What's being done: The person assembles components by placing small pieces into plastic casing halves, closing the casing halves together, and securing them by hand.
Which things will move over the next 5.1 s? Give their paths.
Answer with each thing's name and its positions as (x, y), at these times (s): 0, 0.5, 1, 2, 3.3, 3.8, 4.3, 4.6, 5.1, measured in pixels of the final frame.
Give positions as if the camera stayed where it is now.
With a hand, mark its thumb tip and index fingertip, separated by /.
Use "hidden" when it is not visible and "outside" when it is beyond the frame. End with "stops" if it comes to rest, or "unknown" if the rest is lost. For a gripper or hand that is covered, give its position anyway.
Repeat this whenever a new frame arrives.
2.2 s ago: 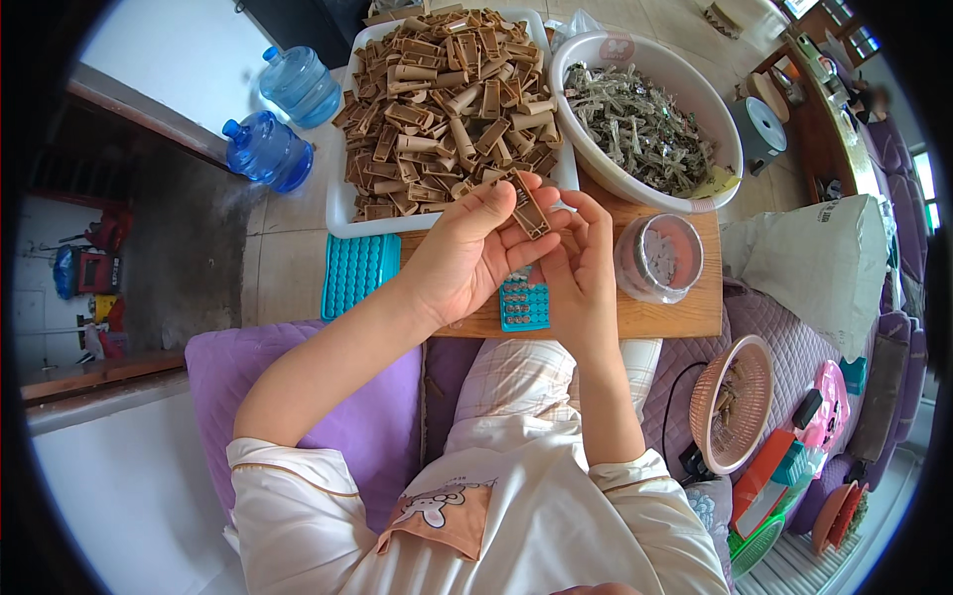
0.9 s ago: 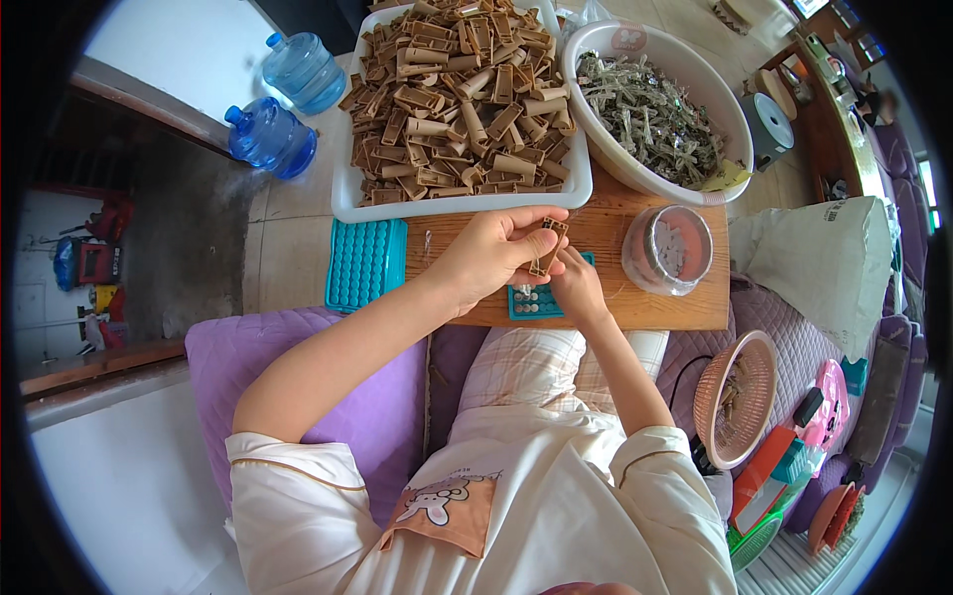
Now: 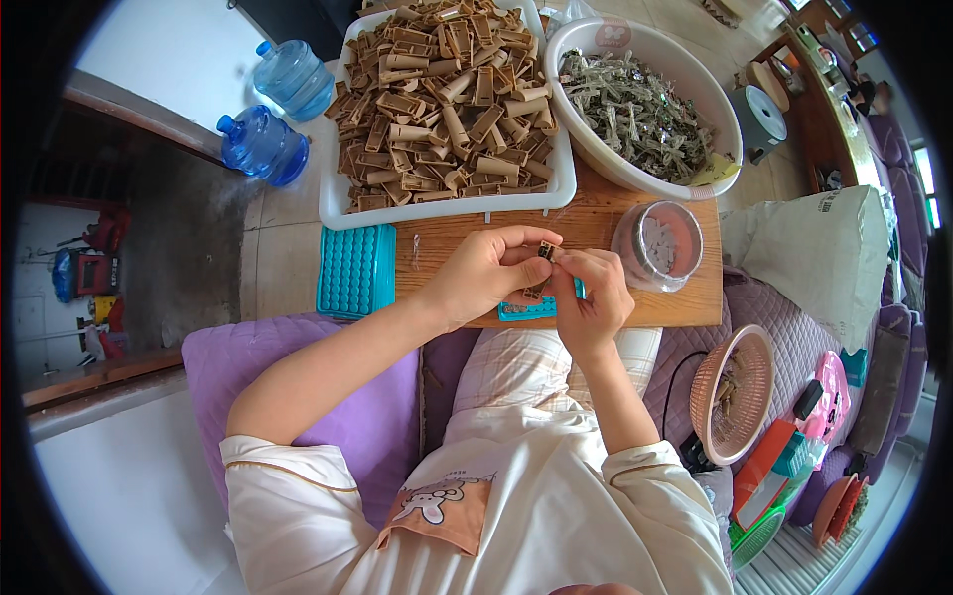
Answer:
brown plastic casing half: (541, 268) (532, 261) (539, 257) (517, 262) (542, 269) (550, 329) (550, 308) (544, 277) (542, 215)
brown plastic casing half: hidden hidden hidden hidden hidden hidden hidden (543, 108) (577, 230)
left hand: (551, 262)/(561, 246) (538, 255)/(552, 242) (544, 257)/(555, 241) (523, 240)/(537, 240) (543, 282)/(552, 258) (554, 348)/(571, 335) (562, 324)/(574, 313) (549, 266)/(562, 260) (535, 216)/(547, 188)
right hand: (556, 266)/(568, 258) (552, 267)/(554, 248) (547, 267)/(549, 258) (532, 303)/(550, 275) (560, 278)/(566, 268) (569, 330)/(554, 279) (506, 129)/(498, 120) (548, 124)/(547, 103) (564, 258)/(579, 226)

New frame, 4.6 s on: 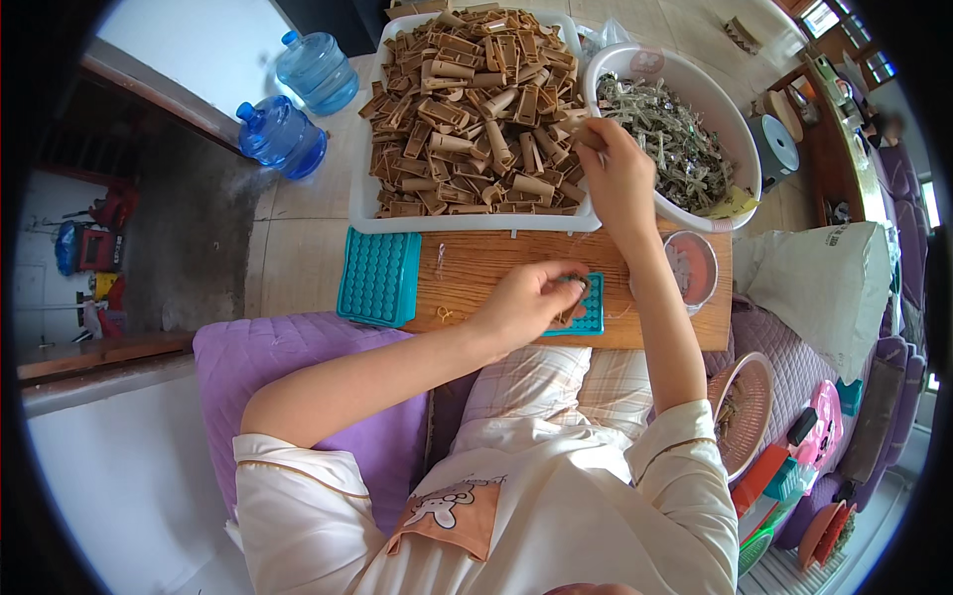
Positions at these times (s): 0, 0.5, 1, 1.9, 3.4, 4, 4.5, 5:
brown plastic casing half: (570, 299) (581, 242) (592, 249) (578, 282) (558, 307) (550, 301) (550, 289) (557, 297)
brown plastic casing half: (582, 134) (610, 258) (604, 255) (593, 285) (565, 312) (558, 304) (559, 292) (564, 300)
small clear plastic tab: hidden hidden hidden hidden hidden hidden (627, 285) (579, 289)
left hand: (578, 289)/(588, 283) (575, 243)/(587, 216) (596, 278)/(606, 228) (605, 315)/(603, 276) (566, 288)/(577, 287) (555, 274)/(569, 279) (545, 259)/(566, 279) (555, 269)/(574, 291)
right hand: (586, 150)/(586, 129) (597, 284)/(612, 254) (580, 287)/(591, 264) (538, 305)/(537, 308) (683, 259)/(679, 252) (698, 257)/(694, 246) (643, 280)/(637, 271) (591, 291)/(593, 273)

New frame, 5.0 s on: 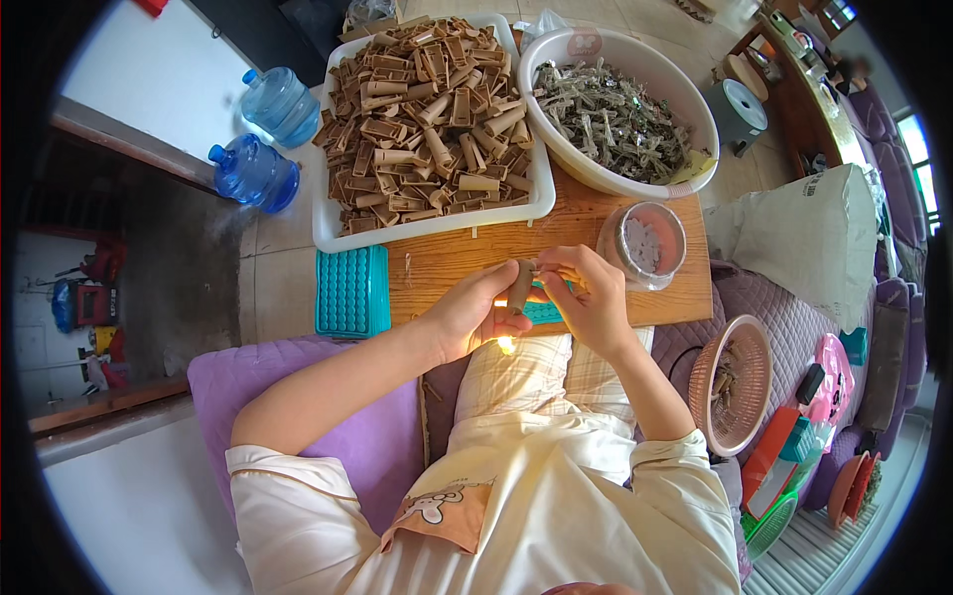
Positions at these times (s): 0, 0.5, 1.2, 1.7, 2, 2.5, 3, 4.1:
brown plastic casing half: (517, 286) (511, 296) (509, 278) (528, 303) (736, 270) hidden hidden hidden
brown plastic casing half: (524, 287) (518, 298) (517, 279) (534, 305) (740, 272) hidden hidden hidden
small LED light module: hidden hidden hidden hidden hidden hidden (544, 82) (528, 228)
left hand: (510, 258)/(534, 278) (507, 269)/(530, 287) (502, 255)/(523, 270) (524, 268)/(546, 297) (439, 207)/(438, 189) (397, 206)/(404, 197) (423, 191)/(422, 174) (524, 251)/(519, 201)
right hand: (549, 275)/(546, 256) (539, 280)/(540, 272) (533, 263)/(535, 260) (547, 296)/(545, 280) (747, 300)/(751, 293) (703, 210)/(704, 201) (544, 86)/(543, 73) (536, 235)/(543, 230)

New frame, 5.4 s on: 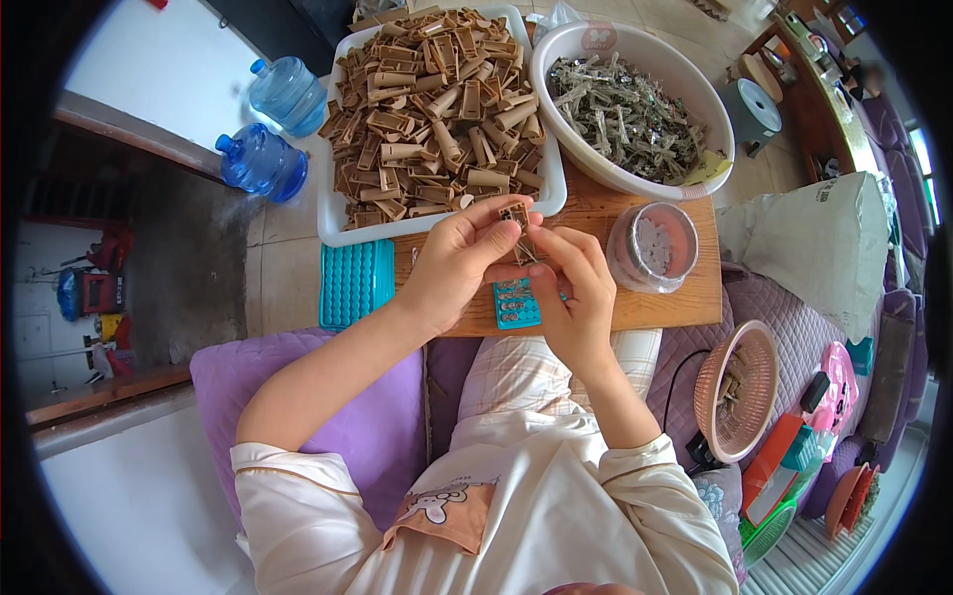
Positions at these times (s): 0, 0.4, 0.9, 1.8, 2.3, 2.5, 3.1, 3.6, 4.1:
brown plastic casing half: (520, 234) (518, 232) (520, 229) (516, 222) (512, 231) (501, 242) (476, 304) (486, 320) (485, 318)
small LED light module: (521, 242) (521, 241) (523, 235) (516, 230) (514, 236) (500, 250) (474, 313) (484, 329) hidden
left hand: (513, 221)/(528, 201) (517, 223)/(528, 199) (516, 222)/(527, 199) (521, 235)/(532, 205) (508, 220)/(528, 203) (498, 233)/(513, 214) (477, 288)/(489, 277) (491, 308)/(501, 298) (493, 310)/(502, 297)
right hand: (539, 268)/(532, 233) (540, 265)/(551, 230) (541, 266)/(554, 220) (512, 234)/(522, 205) (522, 226)/(516, 212) (558, 238)/(550, 224) (527, 303)/(534, 285) (528, 312)/(523, 302) (507, 314)/(510, 303)

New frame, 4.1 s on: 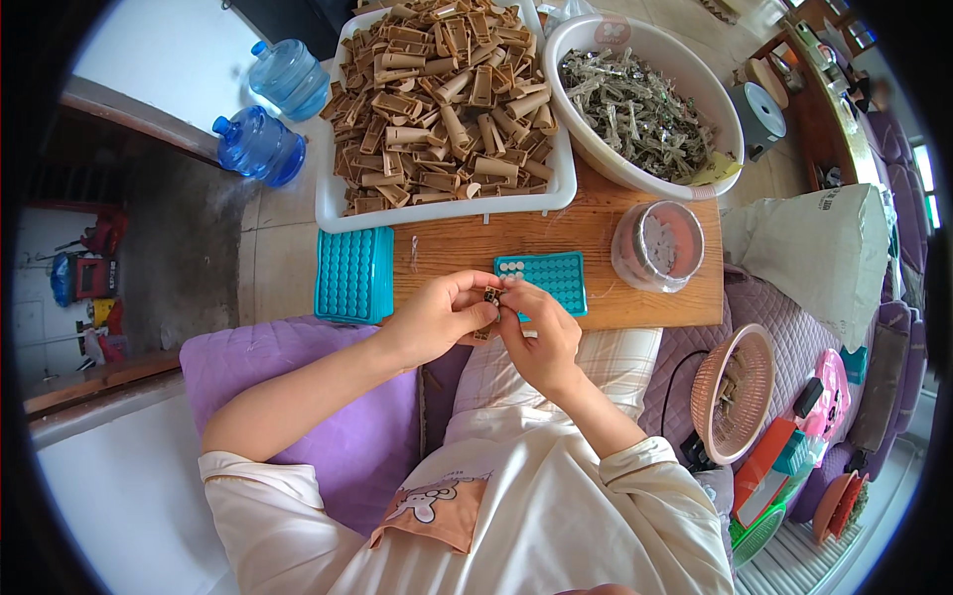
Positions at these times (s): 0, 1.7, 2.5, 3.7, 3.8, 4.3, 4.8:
right hand: (510, 308)/(515, 297) (524, 299)/(536, 289) (519, 307)/(521, 300) (525, 278)/(543, 268) (522, 282)/(542, 269) (524, 288)/(530, 283) (520, 283)/(524, 281)

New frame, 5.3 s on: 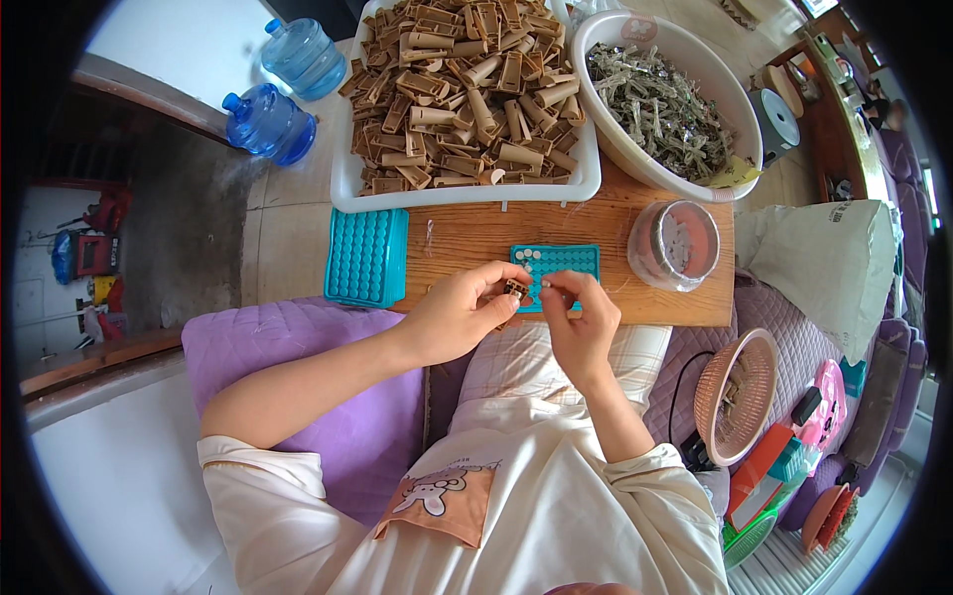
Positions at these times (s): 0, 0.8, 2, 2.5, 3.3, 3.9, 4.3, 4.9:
brown plastic casing half: (512, 293) (510, 284) (510, 288) (501, 314) (505, 300) (511, 292) (515, 268) (510, 270)
brown plastic casing half: hidden hidden hidden hidden (535, 90) (590, 178) (600, 198) (528, 269)
silver button battery: (546, 283) (519, 291) hidden hidden hidden hidden hidden hidden
left hand: (516, 302)/(528, 287) (513, 293)/(522, 271) (512, 299)/(519, 293) (520, 295)/(530, 294) (526, 296)/(526, 285) (511, 265)/(530, 269) (515, 267)/(528, 243) (517, 292)/(525, 247)
right hand: (547, 289)/(552, 280) (527, 298)/(533, 292) (521, 303)/(528, 279) (536, 296)/(508, 248) (519, 96)/(531, 80) (601, 184)/(610, 173) (606, 220)/(609, 212) (511, 293)/(520, 278)

